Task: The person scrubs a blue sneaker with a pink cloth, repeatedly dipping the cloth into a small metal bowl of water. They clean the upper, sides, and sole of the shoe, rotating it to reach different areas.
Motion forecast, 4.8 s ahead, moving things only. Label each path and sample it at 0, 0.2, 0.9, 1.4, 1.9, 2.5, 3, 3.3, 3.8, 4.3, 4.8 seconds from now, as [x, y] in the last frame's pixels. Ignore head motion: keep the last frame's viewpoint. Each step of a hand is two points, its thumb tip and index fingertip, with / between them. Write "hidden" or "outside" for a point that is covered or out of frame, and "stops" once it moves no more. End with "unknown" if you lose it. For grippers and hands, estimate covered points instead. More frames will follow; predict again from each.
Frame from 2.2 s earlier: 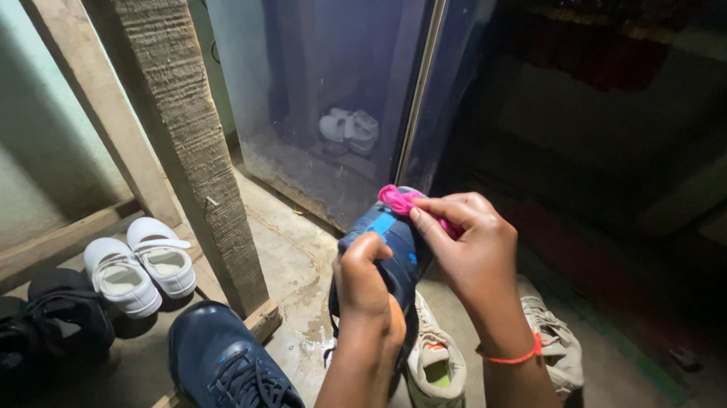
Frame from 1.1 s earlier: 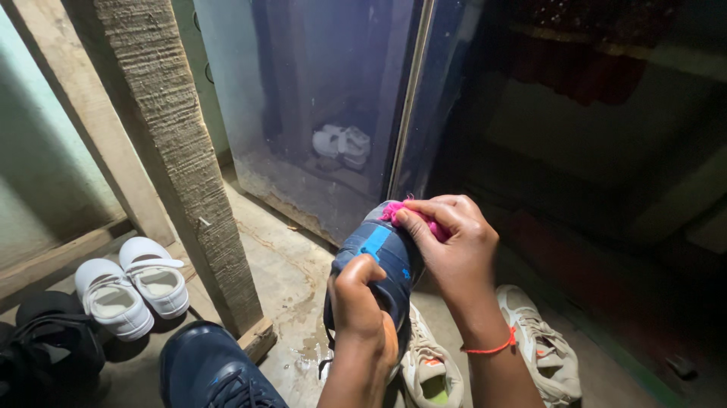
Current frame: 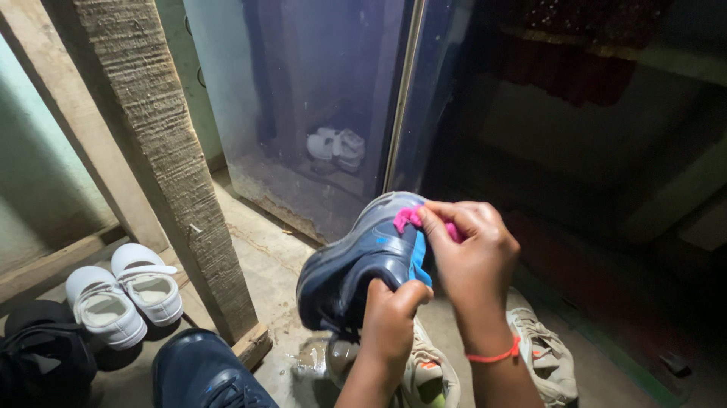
navy blue sneaker: [359, 261] [358, 276] [359, 287] [351, 287] [352, 282] [383, 268] [364, 271] [372, 273] [367, 276] [367, 277] [407, 286]
pink cloth: [413, 219] [398, 234] [408, 227] [394, 224] [399, 216] [407, 211] [407, 233] [378, 281] [397, 294] [399, 277] [419, 250]
left hand: [421, 289]/[421, 297] [422, 289]/[431, 297] [428, 305]/[424, 318] [414, 300]/[411, 311] [409, 299]/[408, 309] [355, 245]/[398, 240] [392, 263]/[418, 278] [392, 278]/[429, 278] [424, 292]/[426, 312] [443, 306]/[448, 289] [355, 267]/[415, 253]
right hand: [422, 213]/[430, 204] [406, 241]/[412, 230] [422, 227]/[424, 220] [407, 224]/[410, 213] [412, 220]/[414, 209] [415, 229]/[417, 210] [428, 247]/[417, 233] [416, 288]/[401, 281] [440, 302]/[421, 291] [419, 289]/[412, 273] [447, 263]/[437, 250]

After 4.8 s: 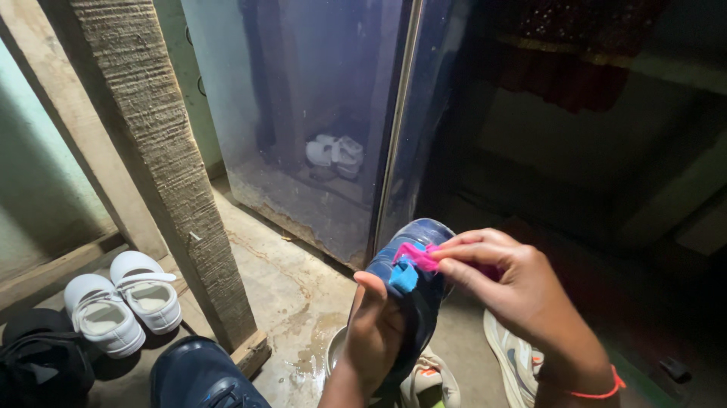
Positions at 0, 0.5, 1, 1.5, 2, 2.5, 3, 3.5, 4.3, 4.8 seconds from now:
navy blue sneaker: [407, 292] [394, 287] [373, 281] [378, 284] [363, 286] [348, 278] [396, 306] [395, 294] [361, 305] [355, 309]
pink cloth: [418, 256] [409, 254] [384, 269] [390, 266] [374, 284] [369, 303] [396, 252] [420, 225] [393, 255] [398, 259]
left hand: [356, 273]/[415, 260] [333, 254]/[402, 251] [300, 247]/[355, 246] [312, 243]/[355, 241] [301, 244]/[322, 239] [266, 247]/[295, 238] [347, 263]/[366, 254] [396, 288]/[407, 269] [415, 305]/[420, 295] [415, 315]/[416, 305]
right hand: [446, 270]/[436, 257] [394, 285]/[387, 263] [394, 311]/[369, 285] [385, 294]/[361, 266] [390, 316]/[356, 288] [378, 332]/[349, 310] [416, 270]/[387, 243] [424, 240]/[427, 223] [410, 268]/[402, 253] [414, 276]/[407, 262]

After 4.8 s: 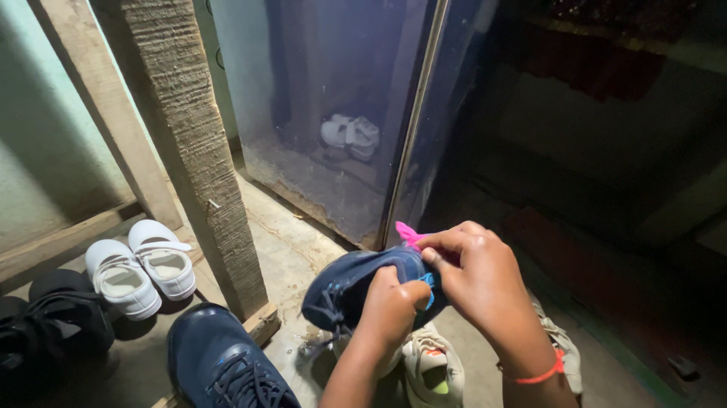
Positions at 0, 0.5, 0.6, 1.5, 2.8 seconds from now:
navy blue sneaker: [366, 286] [382, 290] [373, 284] [392, 292] [419, 345]
pink cloth: [411, 237] [413, 246] [410, 246] [418, 256] [442, 297]
left hand: [426, 293]/[427, 284] [423, 291]/[425, 293] [417, 285]/[418, 285] [416, 296]/[420, 300] [405, 318]/[434, 314]
right hand: [427, 255]/[420, 240] [435, 259]/[428, 248] [433, 268]/[421, 252] [435, 255]/[431, 248] [435, 313]/[399, 282]

